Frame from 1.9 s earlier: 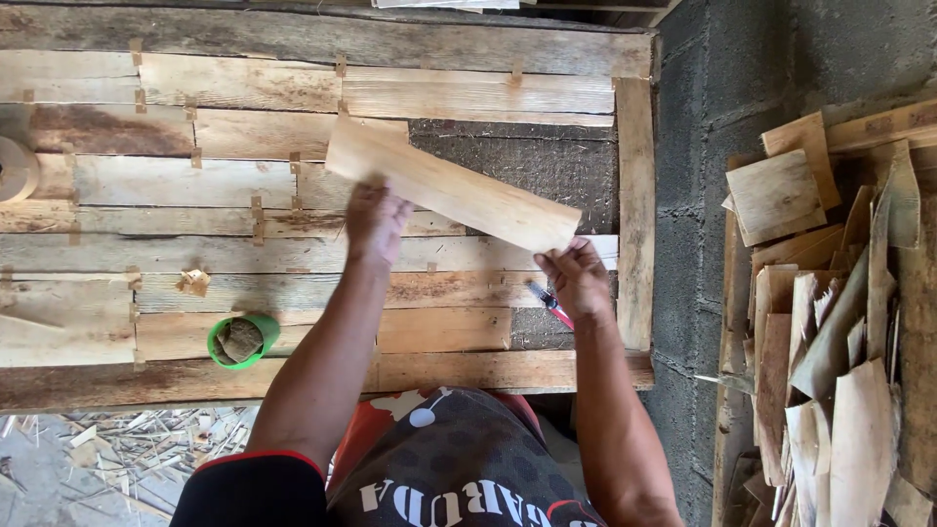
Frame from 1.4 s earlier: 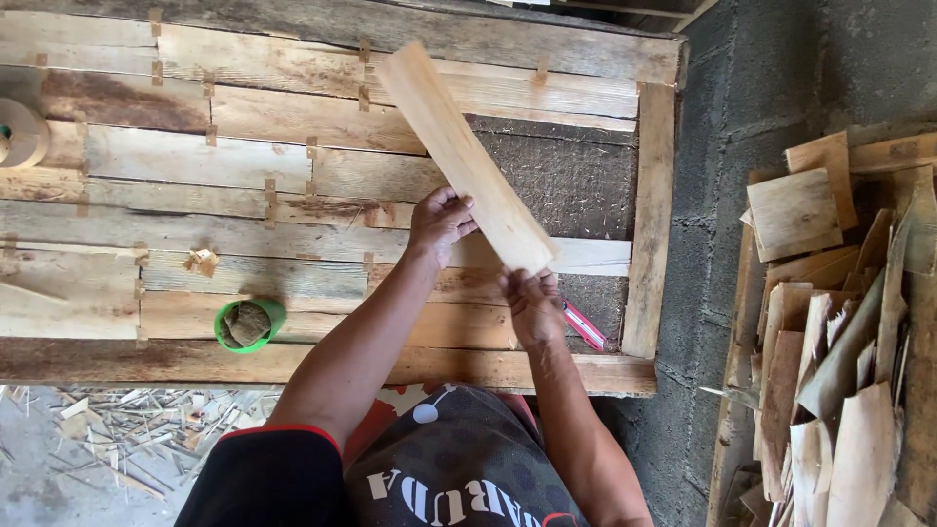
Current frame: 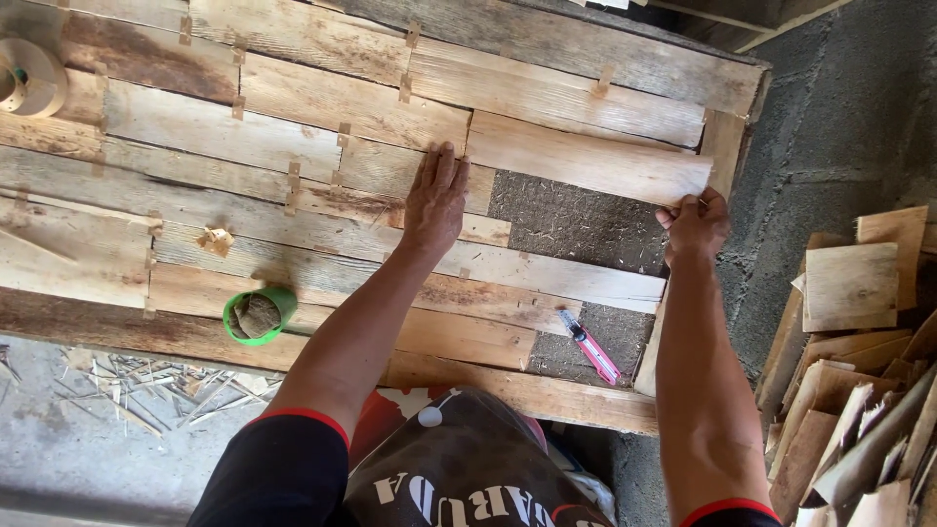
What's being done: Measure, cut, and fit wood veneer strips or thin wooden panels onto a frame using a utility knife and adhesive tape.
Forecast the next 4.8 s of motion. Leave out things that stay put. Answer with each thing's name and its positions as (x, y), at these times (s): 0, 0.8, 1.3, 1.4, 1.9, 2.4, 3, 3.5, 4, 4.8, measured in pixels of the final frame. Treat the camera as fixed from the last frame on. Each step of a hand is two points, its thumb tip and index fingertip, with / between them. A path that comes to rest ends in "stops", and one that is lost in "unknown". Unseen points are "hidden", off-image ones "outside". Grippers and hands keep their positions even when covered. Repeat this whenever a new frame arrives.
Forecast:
pale wood veneer strip: (589, 157) (574, 213) (550, 253) (550, 254) (556, 245) (553, 236) (552, 232) (554, 223) stops
red utility knife: (591, 348) (591, 348) (591, 348) (591, 348) (588, 351) (610, 352) (600, 227) (587, 170) (584, 168) (583, 161)
left hand: (465, 191)/(462, 158) (540, 269)/(542, 249) (520, 295)/(518, 270) (520, 298)/(516, 272) (538, 340)/(559, 291) (537, 332)/(556, 283) (541, 318)/(563, 250) (542, 331)/(565, 235) stops
right hand: (692, 196)/(694, 186) (547, 341)/(554, 327) (513, 371)/(512, 372) (514, 376)/(510, 378) (596, 384)/(614, 371) (610, 378)/(624, 371) (599, 262)/(617, 243) (586, 212)/(608, 174) (582, 212)/(601, 176) (575, 217)/(602, 166)

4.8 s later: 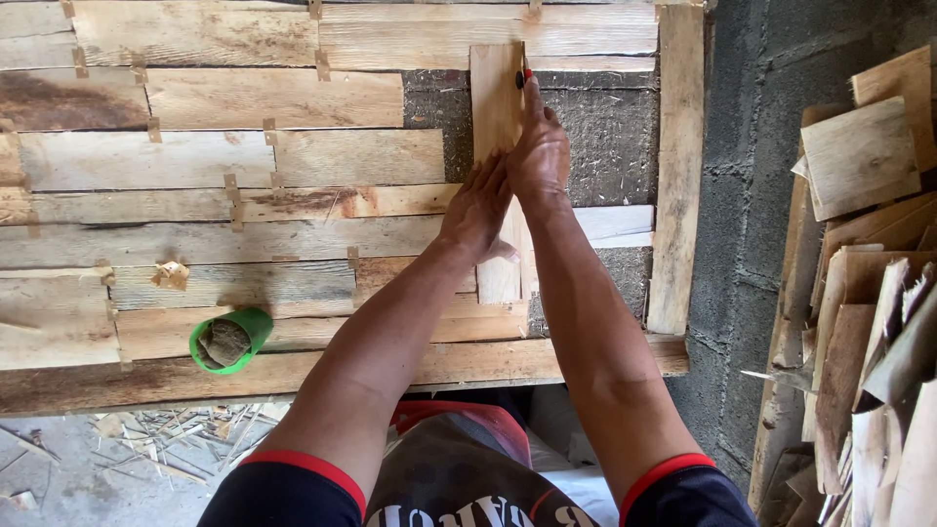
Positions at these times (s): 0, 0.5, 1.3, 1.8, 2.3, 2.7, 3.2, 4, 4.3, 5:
pale wood veneer strip: (496, 146) (497, 151) (500, 150) (498, 151) (499, 152) (503, 155) (504, 158) (507, 163) stops
red utility knife: (526, 83) (524, 96) (528, 114) (527, 139) (527, 166) (531, 182) (532, 204) (535, 232) (532, 240) (531, 268)
right hand: (527, 141)/(537, 76) (534, 150)/(535, 94) (535, 169)/(539, 118) (544, 196)/(536, 141) (542, 214)/(536, 166) (544, 226)/(540, 184) (553, 258)/(539, 206) (544, 268)/(541, 234) (540, 275)/(541, 245) (540, 305)/(540, 270)

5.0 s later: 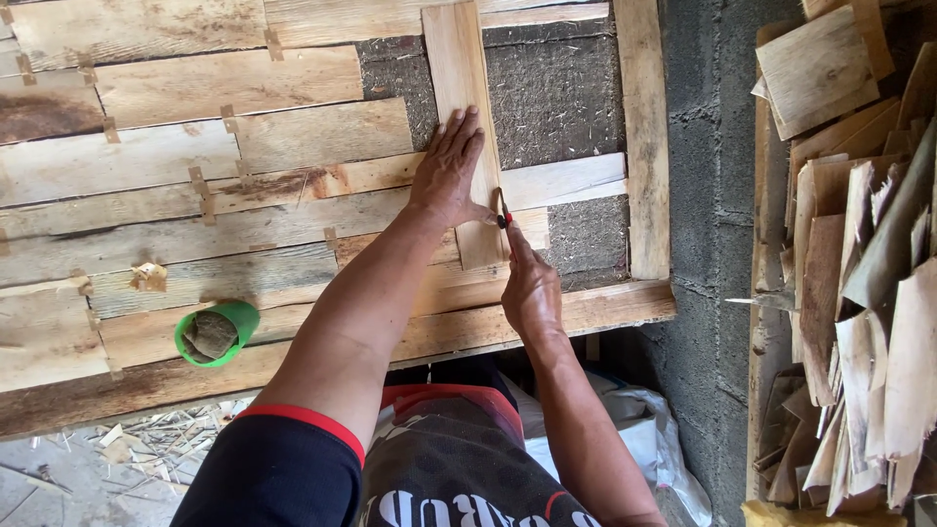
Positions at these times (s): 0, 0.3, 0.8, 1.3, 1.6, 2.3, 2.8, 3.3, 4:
red utility knife: (505, 222) (508, 231) (508, 245) (511, 265) (514, 278) (536, 282) (504, 204) (505, 217) (511, 273)
right hand: (517, 256)/(513, 221) (519, 262)/(515, 232) (520, 286)/(516, 251) (522, 303)/(518, 269) (524, 319)/(522, 280) (542, 322)/(539, 281) (517, 240)/(515, 201) (518, 252)/(515, 214) (523, 315)/(519, 272)

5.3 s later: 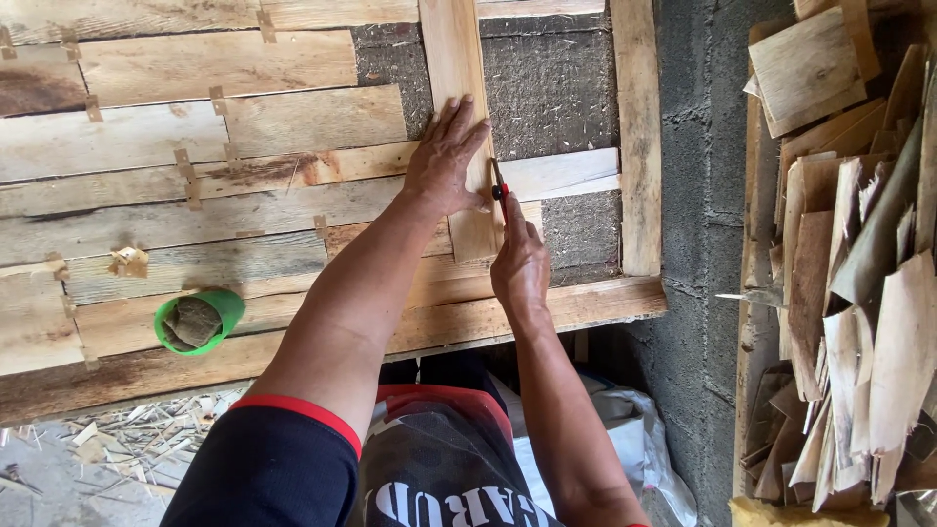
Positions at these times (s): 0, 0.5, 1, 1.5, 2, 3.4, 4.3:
red utility knife: (501, 195) (499, 197) (510, 208) (530, 196) (545, 192) (591, 170) (565, 154)
thin veneer sliver: hidden hidden (487, 117) (485, 124) (482, 123) (487, 101) (481, 79)
left hand: (486, 214)/(488, 117) (485, 211)/(490, 118) (485, 215)/(490, 119) (484, 215)/(478, 112) (482, 215)/(480, 115) (483, 214)/(471, 107) (482, 215)/(468, 106)
right hand: (517, 235)/(515, 193) (521, 245)/(503, 196) (524, 238)/(525, 204) (502, 231)/(510, 223) (501, 227)/(515, 220) (548, 200)/(556, 209) (525, 192)/(531, 188)

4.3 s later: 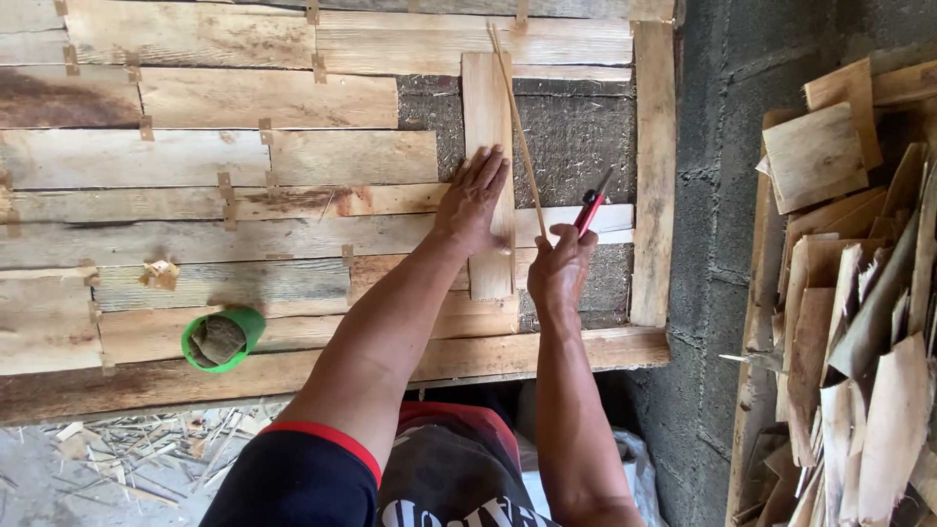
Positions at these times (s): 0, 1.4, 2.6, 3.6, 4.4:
pale wood veneer strip: (488, 154) (495, 184) (478, 215) (451, 226) (494, 154)
red utility knife: (590, 208) (538, 275) (576, 306) stops
thin veneer sliver: (518, 132) (472, 172) hidden hidden hidden
left hand: (506, 257)/(504, 155) (494, 240)/(501, 227) (186, 438)/(183, 445) (311, 262)/(318, 246) (375, 146)/(379, 148)
right hand: (550, 240)/(555, 236) (516, 317)/(513, 316) (484, 315)/(525, 291) (482, 353)/(525, 298) (601, 174)/(610, 170)

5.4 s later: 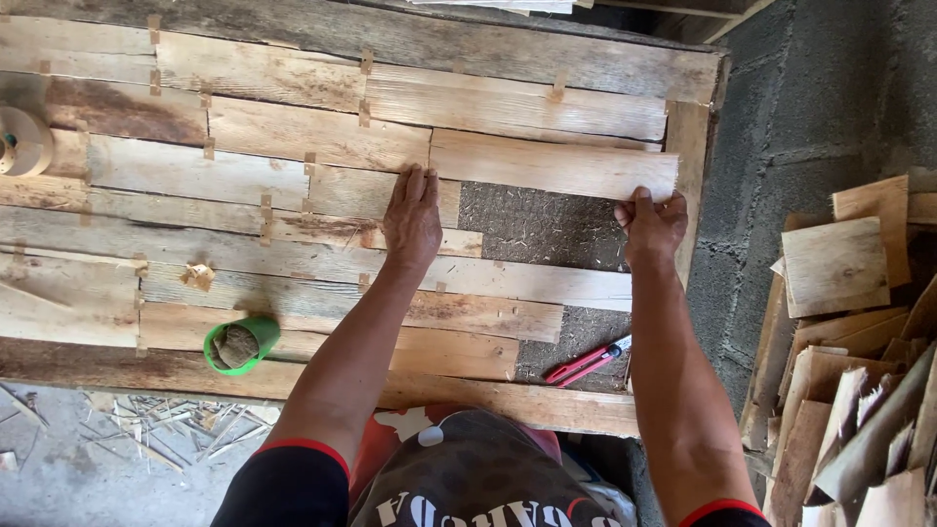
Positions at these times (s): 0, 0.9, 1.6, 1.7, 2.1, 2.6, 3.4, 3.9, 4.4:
left hand: (425, 199)/(429, 170) (431, 195)/(433, 166) (432, 194)/(433, 172) (433, 188)/(437, 160) (461, 170)/(445, 156) (450, 173)/(453, 144) (592, 191)/(623, 164) (617, 186)/(654, 167) (637, 190)/(656, 171)
right hand: (642, 189)/(653, 190) (623, 200)/(669, 178) (623, 191)/(671, 164) (624, 191)/(671, 165) (621, 194)/(668, 170) (620, 194)/(671, 168) (630, 194)/(680, 168) (675, 207)/(694, 182) (617, 345)/(632, 346)

